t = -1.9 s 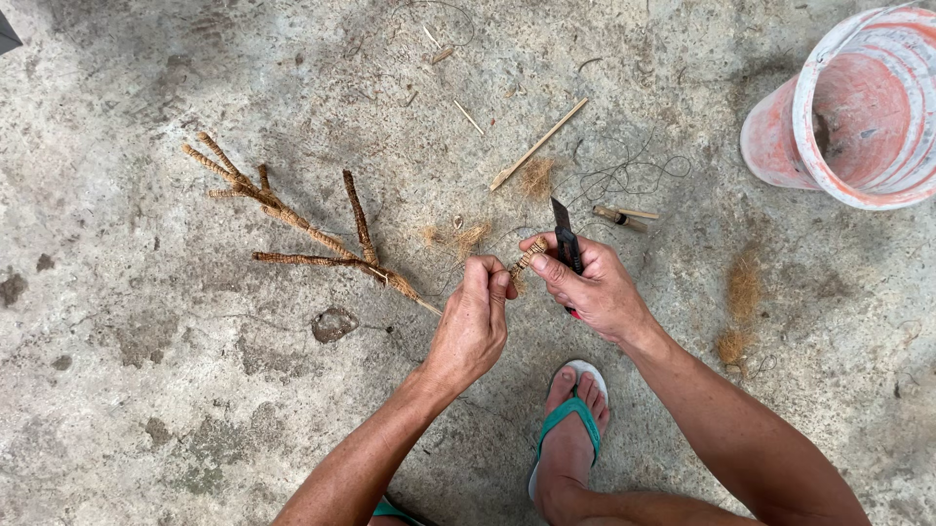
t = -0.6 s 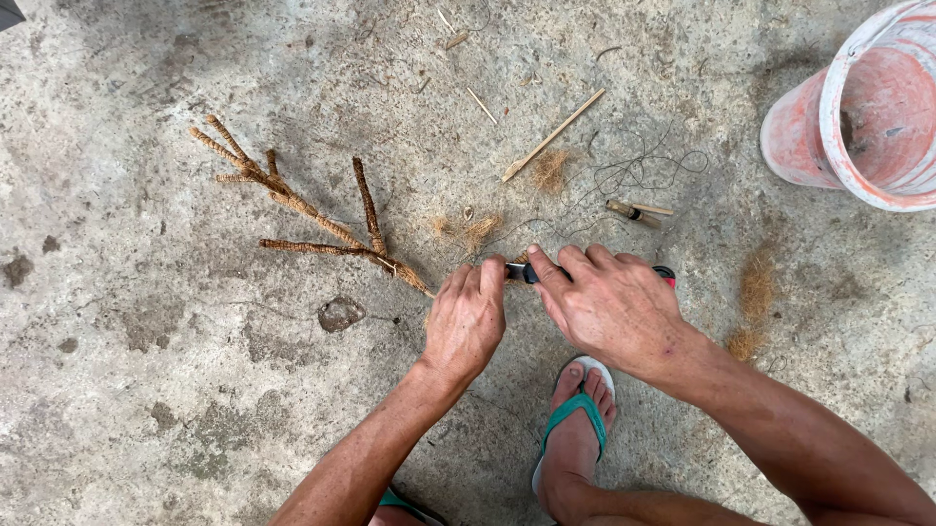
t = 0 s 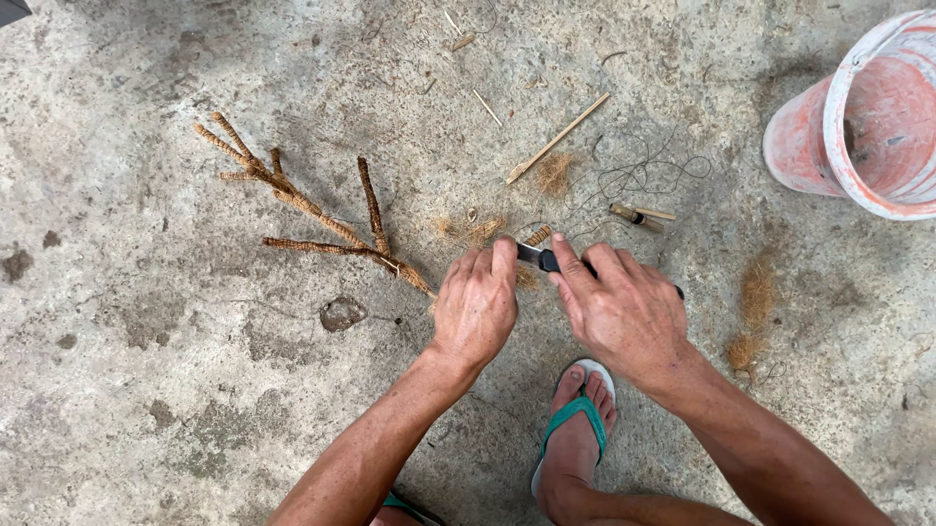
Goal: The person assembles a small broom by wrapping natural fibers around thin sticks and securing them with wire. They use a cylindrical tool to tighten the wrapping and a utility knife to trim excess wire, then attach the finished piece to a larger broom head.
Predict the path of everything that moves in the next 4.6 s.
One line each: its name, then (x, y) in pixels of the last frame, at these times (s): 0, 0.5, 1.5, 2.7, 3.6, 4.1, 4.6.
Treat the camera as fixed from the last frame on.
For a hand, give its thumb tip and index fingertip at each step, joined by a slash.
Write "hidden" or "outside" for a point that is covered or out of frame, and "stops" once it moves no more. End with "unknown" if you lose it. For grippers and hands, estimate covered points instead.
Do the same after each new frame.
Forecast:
short fiber-wrapped stick: (518, 253) (517, 260) (522, 268) (567, 265) (561, 247) (576, 244) (549, 241)
left hand: (495, 270)/(501, 259) (495, 268)/(498, 260) (497, 281)/(504, 268) (469, 255)/(477, 261) (542, 273)/(539, 255) (372, 246)/(362, 252) (385, 249)/(388, 253)
right hand: (553, 290)/(557, 242) (572, 267)/(570, 228) (562, 278)/(568, 236) (609, 233)/(591, 234) (564, 241)/(550, 235) (583, 235)/(555, 217) (535, 248)/(520, 235)

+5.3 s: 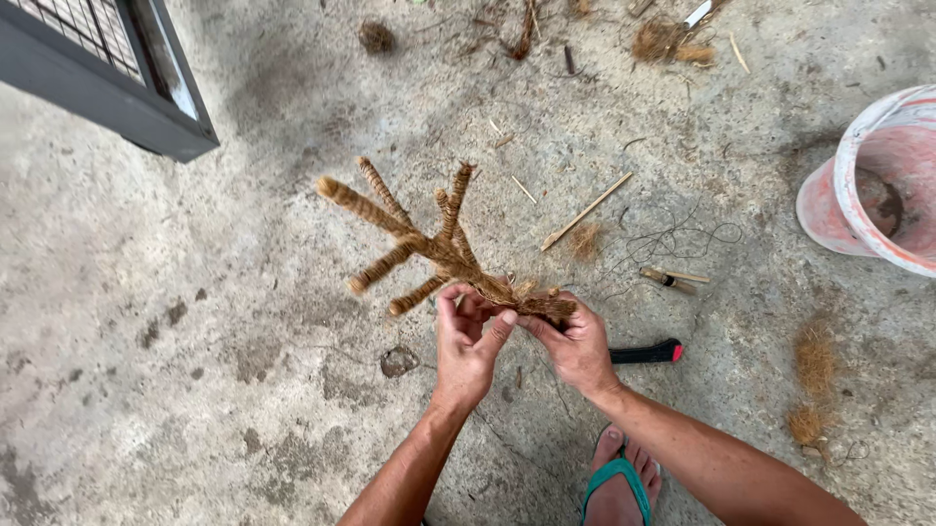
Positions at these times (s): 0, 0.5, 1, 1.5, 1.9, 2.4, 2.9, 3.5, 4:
short fiber-wrapped stick: (547, 302) (580, 297) (594, 271) (580, 273) (580, 277) (593, 280) (603, 278) (595, 291) (591, 298)
branched fiber-wrapped stick frame: (446, 256) (481, 214) (548, 222) (547, 231) (555, 243) (565, 248) (559, 255) (550, 256) (550, 261)
left hand: (509, 314)/(483, 296) (485, 283)/(476, 253) (515, 299)/(486, 267) (516, 302)/(507, 287) (519, 309)/(511, 286) (530, 305)/(518, 269) (530, 308)/(526, 279) (537, 319)/(530, 291) (541, 325)/(531, 293)
right hand: (525, 320)/(525, 305) (574, 314)/(554, 294) (583, 290)/(588, 254) (572, 291)/(572, 268) (570, 291)/(566, 279) (572, 295)/(571, 279) (567, 302)/(563, 288) (559, 309)/(560, 289) (555, 317)/(557, 301)

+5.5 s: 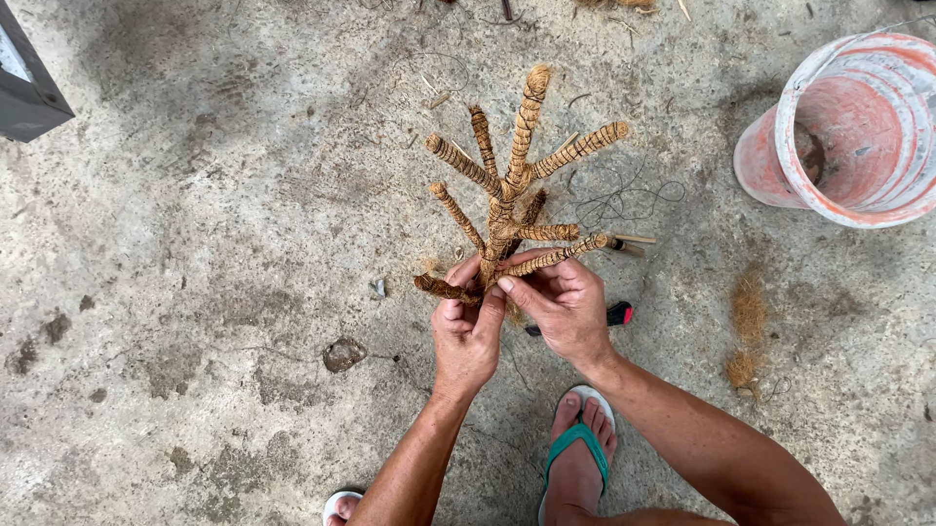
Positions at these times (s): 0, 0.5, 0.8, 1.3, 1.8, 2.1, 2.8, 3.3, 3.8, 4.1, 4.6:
short fiber-wrapped stick: (554, 257) (551, 257) (550, 256) (549, 258) (550, 258) (547, 254) (538, 248) (503, 235) (499, 236) (504, 245) (506, 234)
branched fiber-wrapped stick frame: (502, 222) (501, 223) (499, 222) (499, 224) (500, 224) (498, 223) (487, 214) (433, 201) (431, 199) (441, 208) (438, 202)
left hand: (500, 291)/(487, 256) (500, 294)/(485, 258) (502, 304)/(483, 258) (496, 298)/(483, 259) (496, 294)/(484, 259) (495, 294)/(483, 256) (489, 286)/(478, 251) (460, 281)/(448, 245) (462, 281)/(448, 246) (465, 286)/(453, 248) (466, 288)/(452, 251)
right hand: (511, 284)/(513, 263) (509, 286)/(511, 263) (510, 285)/(512, 263) (510, 288)/(510, 264) (510, 286)/(511, 263) (509, 282)/(511, 261) (503, 285)/(504, 251) (473, 297)/(476, 277) (481, 295)/(483, 279) stops

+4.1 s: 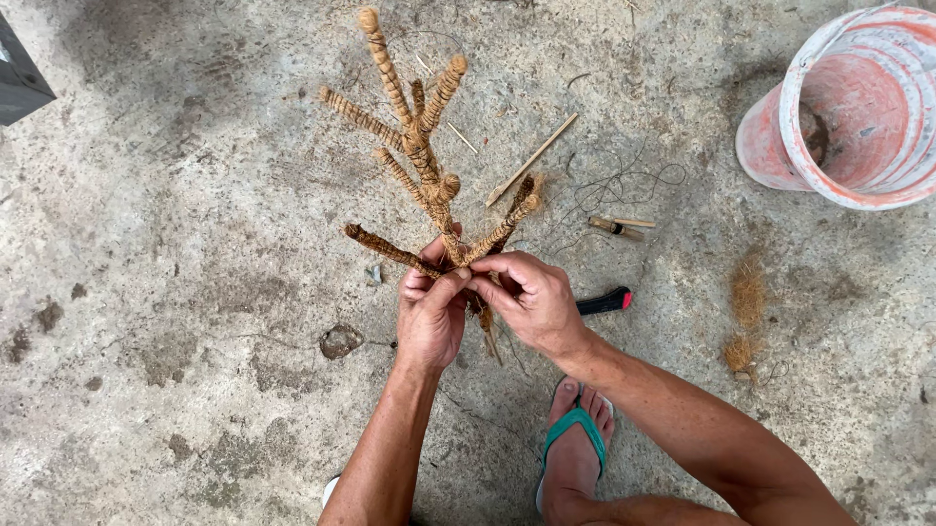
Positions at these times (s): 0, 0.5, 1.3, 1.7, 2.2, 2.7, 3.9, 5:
short fiber-wrapped stick: (499, 231) (501, 220) (530, 236) (532, 242) (534, 239) (531, 243) (486, 223) (476, 215)
branched fiber-wrapped stick frame: (434, 193) (431, 186) (490, 198) (498, 204) (492, 203) (493, 207) (434, 188) (424, 179)
bamboo tube spool with black wire: (617, 228) (617, 228) (617, 228) (617, 228) (617, 228) (617, 228) (620, 233) (624, 283)
left hand: (459, 273)/(447, 234) (461, 275)/(446, 237) (483, 281)/(476, 246) (488, 285)/(481, 247) (494, 289)/(480, 250) (491, 285)/(482, 249) (451, 271)/(433, 242) (443, 266)/(425, 237)
right hand: (474, 286)/(476, 266) (478, 282)/(476, 267) (495, 274)/(493, 253) (499, 275)/(498, 255) (498, 274)/(497, 254) (497, 276)/(496, 257) (611, 238)/(618, 221) (585, 315)/(585, 301)

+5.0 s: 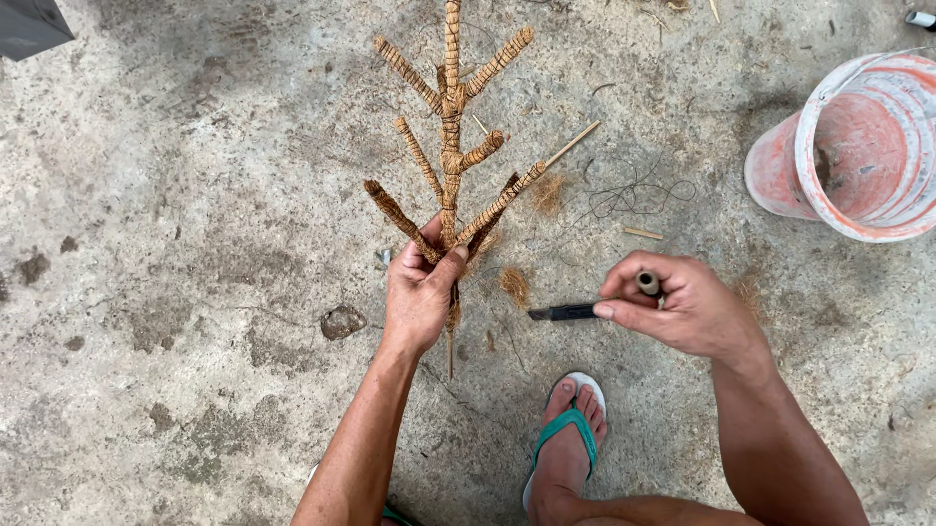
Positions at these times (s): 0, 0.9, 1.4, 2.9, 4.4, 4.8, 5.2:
short fiber-wrapped stick: (499, 206) (502, 208) (537, 219) (526, 206) (543, 227) (536, 218) (539, 214)
branched fiber-wrapped stick frame: (450, 164) (457, 166) (495, 172) (482, 173) (519, 187) (511, 182) (497, 171)
bamboo tube spool with black wire: (649, 285) (584, 258) (548, 281) (533, 253) (530, 271) stops
left hand: (462, 254)/(443, 222) (465, 255)/(450, 223) (491, 266)/(476, 229) (491, 262)/(471, 225) (495, 272)/(486, 233) (492, 268)/(482, 228) (492, 267)/(478, 226)
right hand: (604, 313)/(605, 300) (566, 268)/(558, 255) (545, 296)/(537, 256) (519, 307)/(520, 294) (558, 269)/(550, 274) (515, 328)/(508, 318) (529, 298)/(516, 302)

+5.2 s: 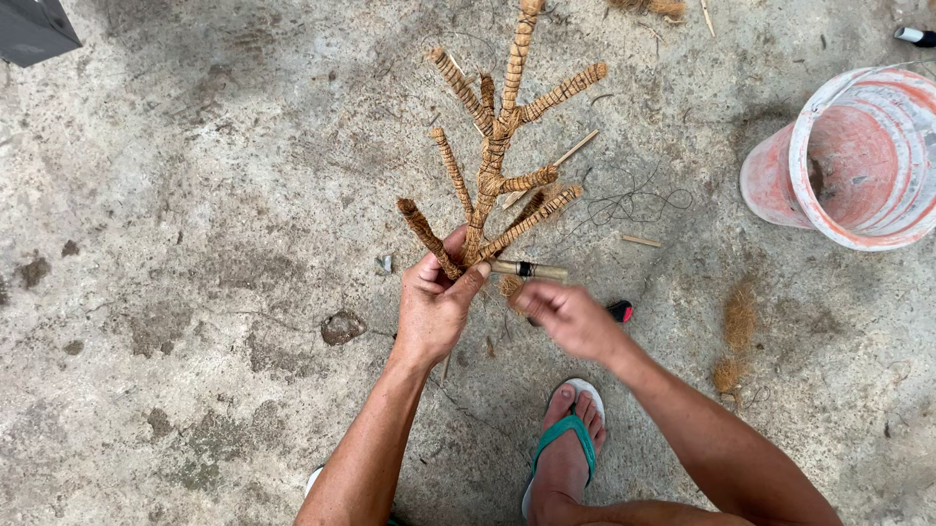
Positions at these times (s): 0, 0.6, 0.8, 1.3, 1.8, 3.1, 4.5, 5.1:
short fiber-wrapped stick: (531, 221) (524, 220) (527, 234) (520, 223) (533, 225) (536, 214) (553, 224) (550, 221)
branched fiber-wrapped stick frame: (490, 178) (494, 183) (503, 192) (496, 187) (487, 178) (490, 172) (500, 177) (504, 181)
bamboo tube spool with black wire: (525, 269) (517, 268) (518, 276) (514, 267) (528, 275) (538, 250) (562, 259) (559, 258)
left hand: (486, 272)/(471, 232) (481, 269)/(469, 231) (483, 278)/(473, 239) (481, 271)/(468, 233) (487, 276)/(471, 236) (491, 267)/(476, 228) (500, 270)/(482, 230) (501, 266)/(501, 233)
right hand: (522, 303)/(509, 308) (507, 331)/(500, 330) (549, 265)/(542, 270) (501, 319)/(503, 314) (529, 294)/(529, 307) (552, 271)/(538, 251) (516, 254)/(510, 252) (514, 254)/(508, 252)

